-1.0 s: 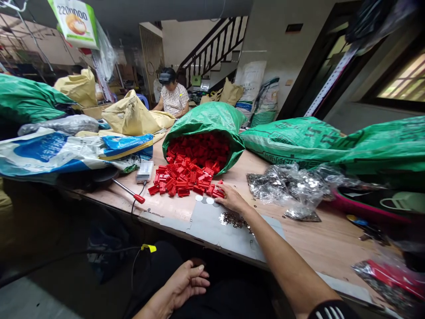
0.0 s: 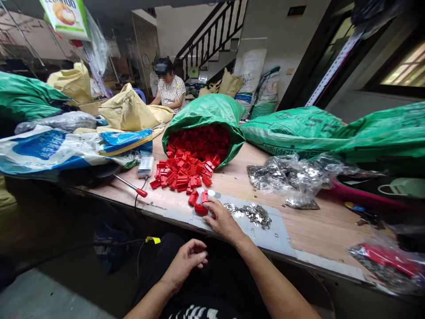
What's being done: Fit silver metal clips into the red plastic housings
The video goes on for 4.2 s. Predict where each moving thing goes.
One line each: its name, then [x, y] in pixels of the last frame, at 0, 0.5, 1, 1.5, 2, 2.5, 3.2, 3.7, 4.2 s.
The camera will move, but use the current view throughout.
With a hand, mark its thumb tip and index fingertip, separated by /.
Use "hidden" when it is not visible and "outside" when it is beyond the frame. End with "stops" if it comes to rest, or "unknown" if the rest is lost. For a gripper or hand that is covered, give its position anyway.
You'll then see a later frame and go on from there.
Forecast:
red plastic housing: [201, 210] [206, 231] [209, 241] [209, 244] [210, 246] [211, 243] [214, 238] [214, 240] [217, 246]
small yellow-handled screwdriver: hidden hidden hidden hidden hidden [251, 229] [252, 229] [234, 233] [228, 239]
silver metal clip: hidden hidden hidden hidden hidden hidden [241, 226] [222, 230] [221, 236]
left hand: [207, 252]/[206, 248] [208, 233]/[204, 228] [209, 241]/[205, 239] [208, 241]/[206, 241] [206, 239]/[208, 237] [208, 236]/[209, 228] [218, 246]/[211, 228] [211, 233]/[218, 226] [214, 236]/[223, 236]
right hand: [206, 217]/[200, 205] [212, 239]/[208, 234] [265, 228]/[262, 228] [260, 226]/[259, 229] [256, 228]/[255, 227] [246, 229]/[246, 233] [245, 228]/[243, 230] [229, 233]/[226, 232] [225, 239]/[218, 240]

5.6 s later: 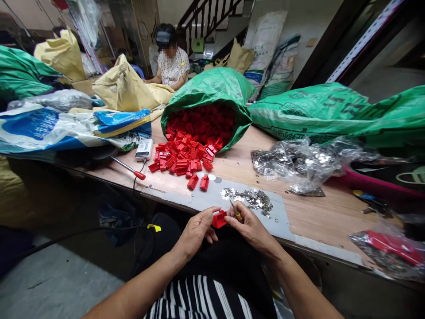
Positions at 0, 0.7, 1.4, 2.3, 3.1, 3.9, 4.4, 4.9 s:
red plastic housing: [219, 219] [216, 224] [219, 232] [206, 216] [207, 218] [206, 213] [211, 210] [216, 211]
small yellow-handled screwdriver: [236, 213] [232, 216] [233, 223] hidden hidden [240, 198] [227, 213] [228, 219]
silver metal clip: hidden hidden hidden hidden hidden [233, 196] [220, 212] [223, 213]
left hand: [214, 213]/[221, 208] [221, 230]/[221, 215] [226, 242]/[226, 225] [208, 221]/[207, 204] [210, 223]/[208, 207] [207, 216]/[205, 201] [212, 210]/[212, 197] [216, 210]/[218, 197]
right hand: [226, 215]/[233, 218] [221, 217]/[229, 220] [225, 231]/[225, 225] [242, 200]/[242, 200] [240, 196]/[240, 198] [235, 198]/[232, 198] [223, 215]/[220, 218] [225, 222]/[222, 221]

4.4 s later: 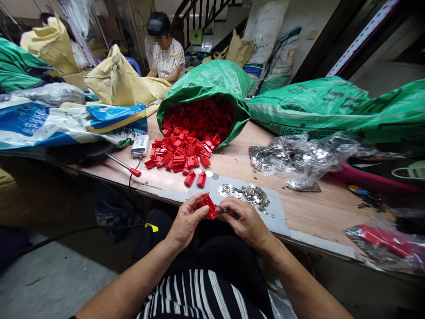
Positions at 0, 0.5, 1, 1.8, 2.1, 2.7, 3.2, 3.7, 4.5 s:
red plastic housing: [208, 206] [213, 208] [214, 209] [211, 209] [211, 208] [216, 210] [211, 206] stops
small yellow-handled screwdriver: [224, 210] [225, 215] [224, 217] [216, 220] [221, 216] [232, 215] [230, 209] [222, 211] [217, 211]
left hand: [209, 207]/[209, 193] [213, 207]/[215, 194] [215, 211]/[216, 196] [216, 208]/[215, 198] [213, 204]/[213, 196] [220, 217]/[218, 197] [217, 213]/[215, 201] [215, 210]/[218, 197] [213, 209]/[216, 199]
right hand: [220, 211]/[217, 214] [221, 218]/[219, 218] [222, 219]/[219, 216] [221, 219]/[213, 220] [224, 218]/[215, 217] [224, 216]/[227, 216] [228, 212]/[225, 207] [226, 212]/[219, 208] [221, 211]/[217, 212]

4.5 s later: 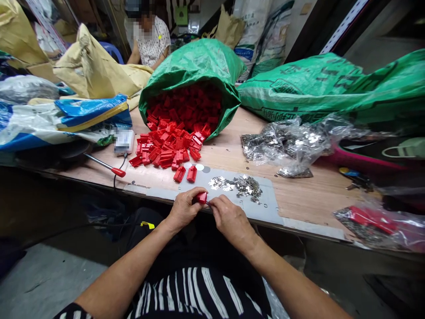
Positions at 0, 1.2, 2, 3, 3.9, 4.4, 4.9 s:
red plastic housing: [201, 198] [210, 215] [276, 239] hidden hidden hidden hidden
red plastic housing: [192, 174] [192, 174] [192, 174] [193, 173] [205, 200] [209, 206] [211, 210]
silver metal clip: hidden hidden hidden hidden [230, 191] [217, 199] [217, 204]
left hand: [205, 203]/[207, 193] [206, 207]/[206, 209] [213, 226]/[213, 221] [194, 183]/[194, 175] [207, 205]/[202, 189] [209, 209]/[210, 203] [207, 212]/[214, 206]
right hand: [213, 205]/[209, 205] [221, 212]/[212, 209] [277, 243]/[277, 239] [243, 192]/[237, 193] [232, 191]/[230, 188] [221, 200]/[217, 199] [220, 207]/[215, 207]

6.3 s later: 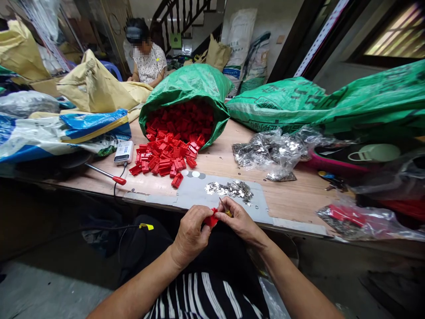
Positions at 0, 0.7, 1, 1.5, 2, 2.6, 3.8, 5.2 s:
red plastic housing: [212, 219] [212, 225] [213, 226] [199, 209] [198, 209] [201, 209] [208, 212] [199, 205]
small yellow-handled screwdriver: [226, 210] [227, 218] [224, 216] hidden hidden [217, 205] [221, 212] [207, 211]
silver metal clip: hidden hidden hidden hidden [228, 190] [211, 205] hidden hidden
left hand: [207, 221]/[215, 215] [214, 229]/[213, 221] [215, 233]/[210, 221] [202, 213]/[194, 203] [201, 211]/[194, 202] [204, 213]/[201, 195] [213, 221]/[211, 202] [205, 211]/[207, 198]
right hand: [215, 213]/[221, 213] [219, 222]/[222, 217] [221, 226]/[221, 220] [231, 191]/[230, 191] [230, 190]/[228, 190] [208, 211]/[211, 208] [211, 215]/[215, 213] [211, 211]/[207, 211]

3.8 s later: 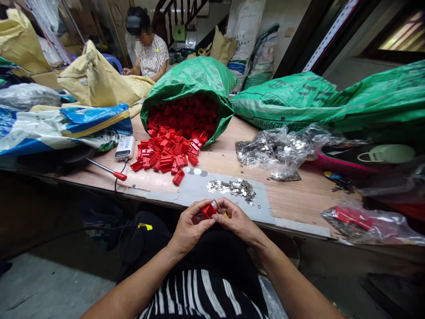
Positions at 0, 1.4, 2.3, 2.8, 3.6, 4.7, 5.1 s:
red plastic housing: [209, 211] [200, 203] [200, 202] [200, 201] [198, 206] [198, 202] [198, 201]
small yellow-handled screwdriver: [222, 211] [208, 209] [208, 208] [209, 209] [213, 213] [206, 208] [206, 209]
left hand: [215, 219]/[213, 201] [206, 209]/[209, 196] [205, 208]/[206, 196] [205, 207]/[207, 195] [196, 198]/[195, 201] [203, 209]/[205, 195] [203, 209]/[204, 195]
right hand: [212, 214]/[216, 211] [213, 209]/[208, 209] [212, 208]/[208, 208] [212, 208]/[207, 209] [215, 211]/[208, 197] [211, 209]/[204, 206] [210, 210]/[204, 207]

